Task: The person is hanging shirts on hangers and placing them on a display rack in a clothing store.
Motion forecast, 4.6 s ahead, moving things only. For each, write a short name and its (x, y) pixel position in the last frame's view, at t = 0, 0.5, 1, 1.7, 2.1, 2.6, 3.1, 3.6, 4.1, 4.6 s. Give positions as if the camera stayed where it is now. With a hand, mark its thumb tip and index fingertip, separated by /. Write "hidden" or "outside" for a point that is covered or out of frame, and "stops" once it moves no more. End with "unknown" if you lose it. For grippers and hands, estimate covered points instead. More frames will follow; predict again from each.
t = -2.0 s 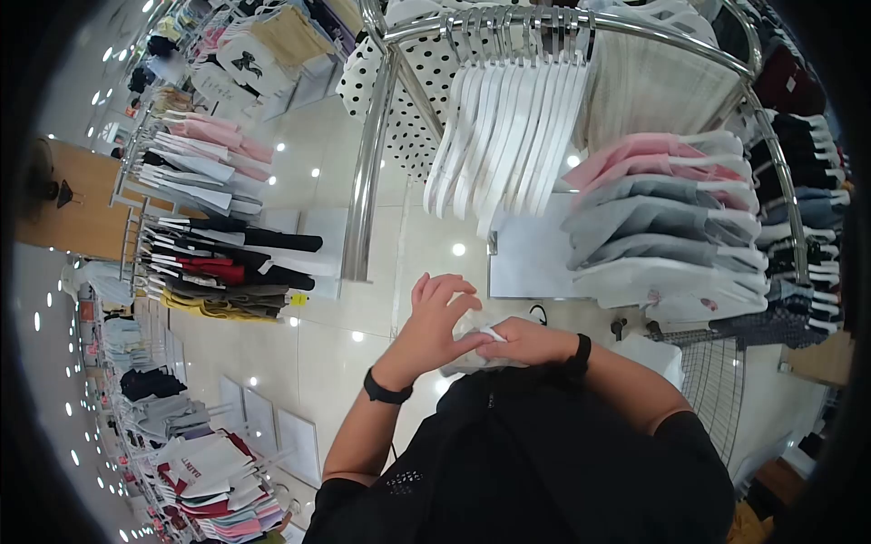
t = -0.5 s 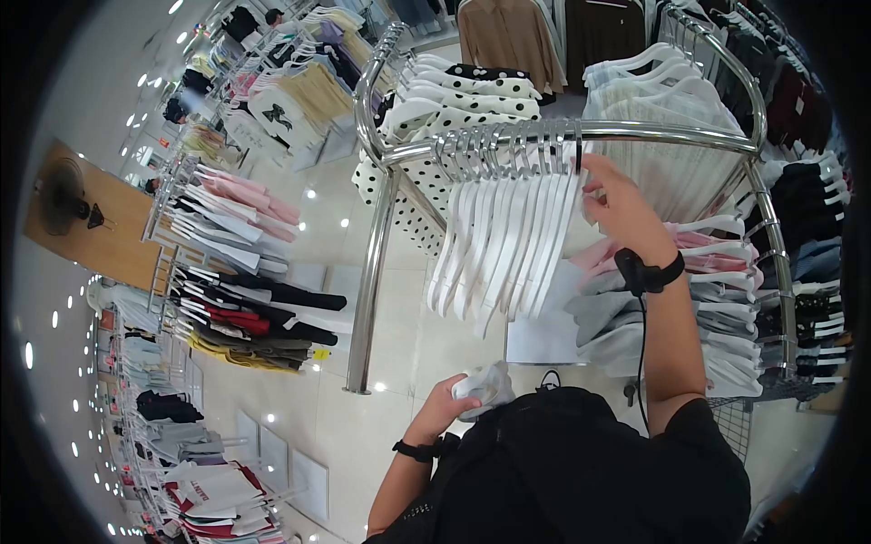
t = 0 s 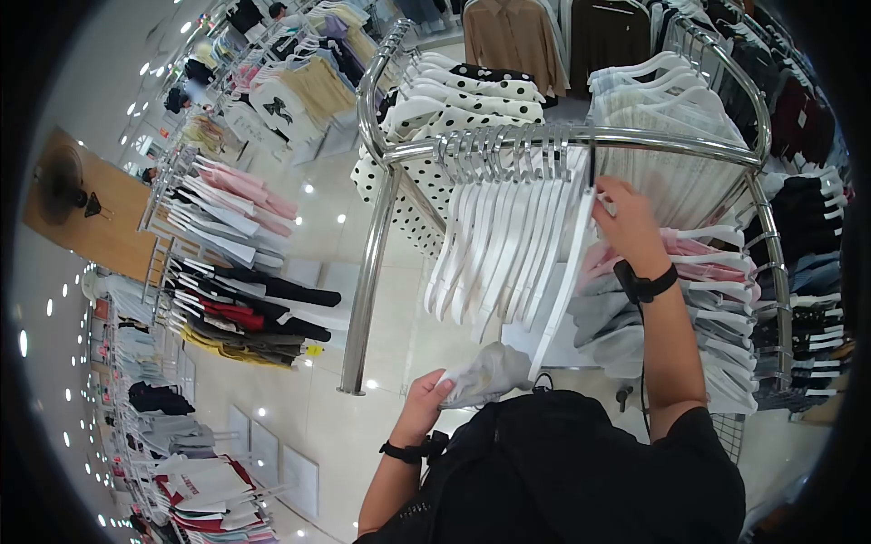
white printed shirt: (487, 375) (473, 374) (430, 418) (406, 485) (469, 482) outside (606, 529) (641, 474) (667, 445) (685, 407)
white plastic hanger: (573, 265) (623, 353) (524, 422) (450, 453) (480, 497) outside (625, 537) (662, 463) (703, 429) (714, 397)
left hand: (451, 377)/(464, 375) (441, 368)/(458, 359) (406, 395)/(428, 385) (382, 467)/(399, 467) (414, 466)/(417, 462) outside/(564, 542) (594, 540)/(587, 531) (620, 469)/(627, 454) (665, 432)/(682, 415) (675, 406)/(687, 387)
right hand: (594, 205)/(591, 185) (618, 271)/(618, 264) (540, 397)/(536, 381) (511, 442)/(480, 460) (544, 473)/(535, 474) (590, 538)/(589, 536) (640, 521)/(647, 516) (674, 473)/(679, 471) (721, 430)/(725, 425) (719, 398)/(726, 387)

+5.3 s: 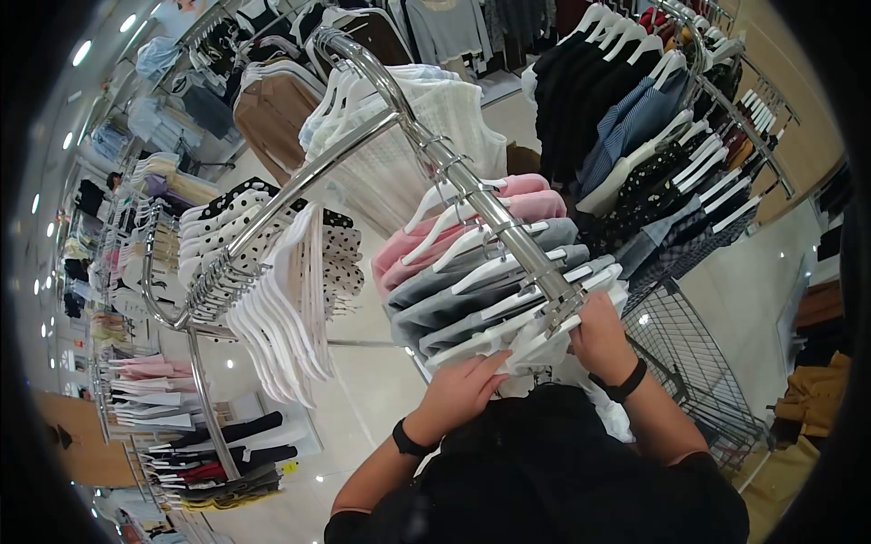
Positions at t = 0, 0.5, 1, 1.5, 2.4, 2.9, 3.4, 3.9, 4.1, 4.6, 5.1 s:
white printed shirt: (542, 354) (519, 329) (511, 310) (520, 306) (513, 309) stops
white plastic hanger: (547, 333) (513, 297) (502, 282) (522, 263) (506, 240) stops
white printed shirt: hidden hidden hidden (591, 371) (639, 411) (548, 461) (437, 537) (431, 539) (439, 534) (458, 503) (482, 471)
left hand: (505, 376)/(509, 351) (474, 329)/(472, 305) (442, 335)/(440, 315) (455, 339)/(443, 324) (504, 454)/(507, 447) (495, 501)/(504, 498) outside outside outside (443, 538)/(445, 524) (477, 506)/(475, 495)
right hand: (570, 319)/(571, 310) (537, 291)/(530, 262) (555, 285)/(564, 257) (610, 396)/(625, 384) (595, 472)/(597, 473) outside outside outside outside outside/(428, 543) (485, 533)/(465, 513)

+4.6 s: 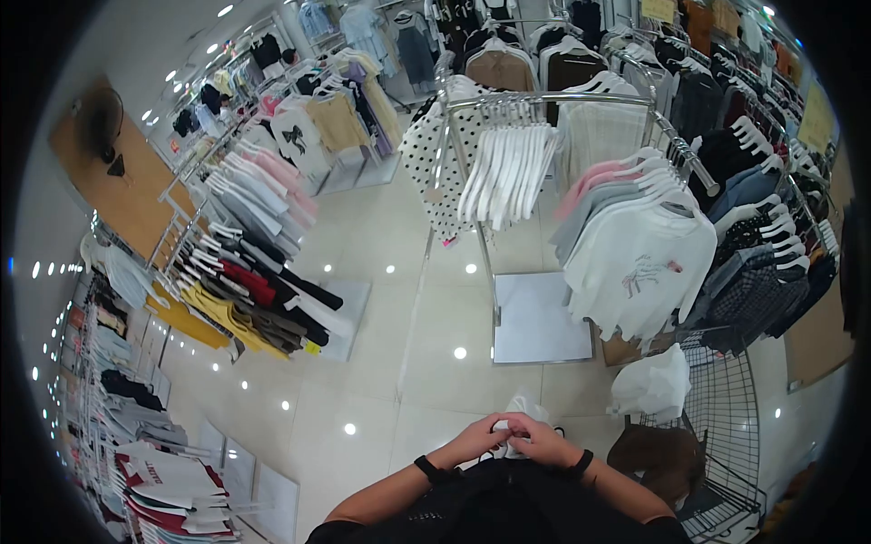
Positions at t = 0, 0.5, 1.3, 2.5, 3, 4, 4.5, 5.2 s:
white printed shirt: (517, 419) (586, 382) (554, 350) (472, 277) (533, 283) (629, 360) (633, 360) (599, 330)
white plastic hanger: hidden hidden (545, 154) (561, 157) (621, 222) (693, 389) (698, 341) (629, 311)
left hand: (508, 426)/(512, 418) (576, 386)/(574, 380) (554, 312)/(561, 320) (475, 251)/(484, 252) (519, 260)/(523, 265) (615, 321)/(612, 326) (628, 328)/(626, 334) (574, 296)/(575, 306)
right hand: (509, 438)/(500, 417) (586, 403)/(574, 377) (568, 353)/(567, 354) (554, 175)/(561, 164) (614, 244)/(634, 215) (709, 376)/(710, 370) (743, 314)/(730, 319) (691, 285)/(669, 292)

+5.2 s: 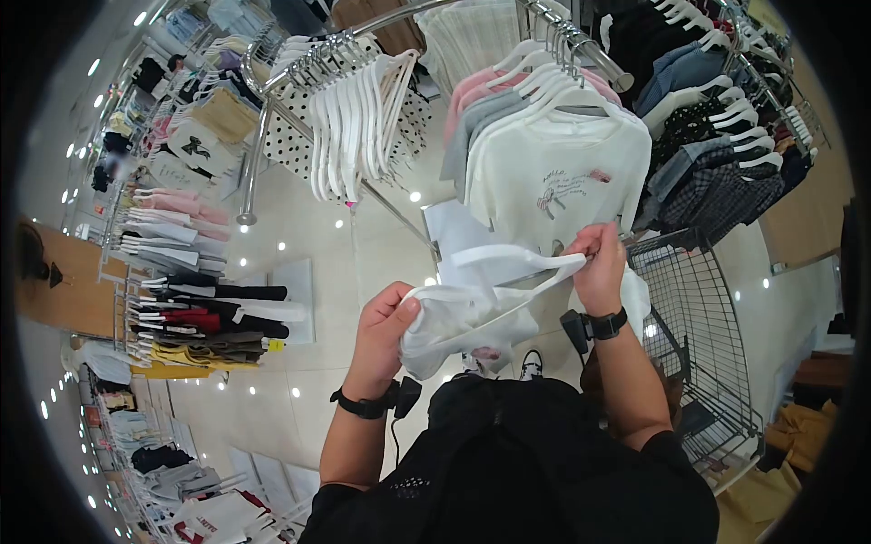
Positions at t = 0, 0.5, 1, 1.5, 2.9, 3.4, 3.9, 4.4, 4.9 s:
white printed shirt: (463, 326) (409, 302) (388, 289) (435, 272) (520, 223) (548, 191) (556, 164) (556, 157) (567, 163)
white plastic hanger: (524, 269) (445, 301) (402, 292) (448, 279) (532, 193) (564, 154) (560, 143) (559, 141) (574, 139)
left hand: (415, 294)/(425, 302) (375, 274)/(379, 281) (365, 254)/(368, 260) (417, 245)/(418, 251) (467, 220)/(469, 210) (518, 187)/(522, 174) (520, 181)/(523, 169) (519, 179)/(522, 169) (520, 167)/(525, 157)
right hand: (612, 219)/(580, 233) (488, 261)/(482, 271) (444, 302)/(444, 291) (480, 287)/(483, 289) (560, 154)/(569, 171) (589, 98)/(599, 120) (582, 98)/(582, 113) (586, 99)/(585, 111) (601, 134)/(610, 115)

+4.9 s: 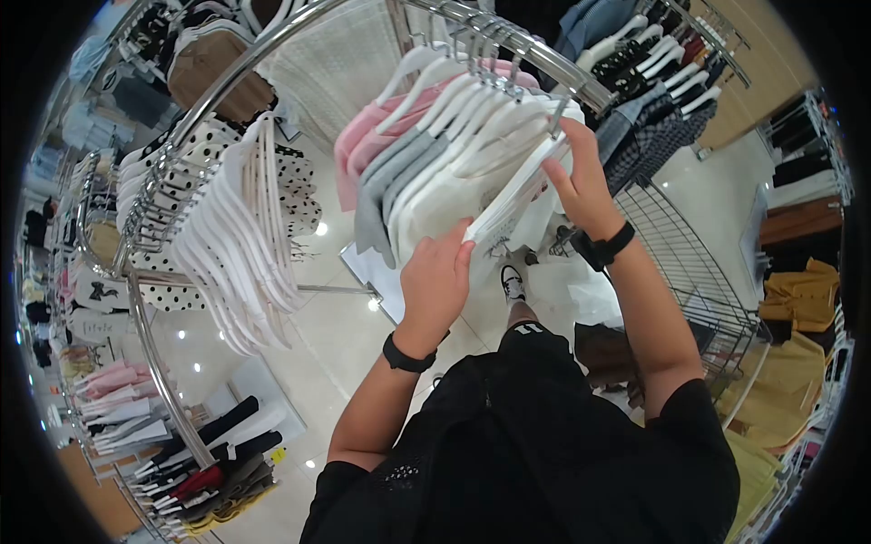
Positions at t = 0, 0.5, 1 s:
white printed shirt: (524, 211) (540, 203) (541, 200)
white plastic hanger: (524, 177) (537, 163) (539, 175)
right hand: (554, 155)/(557, 124) (604, 274)/(615, 270) (605, 269)/(610, 261)

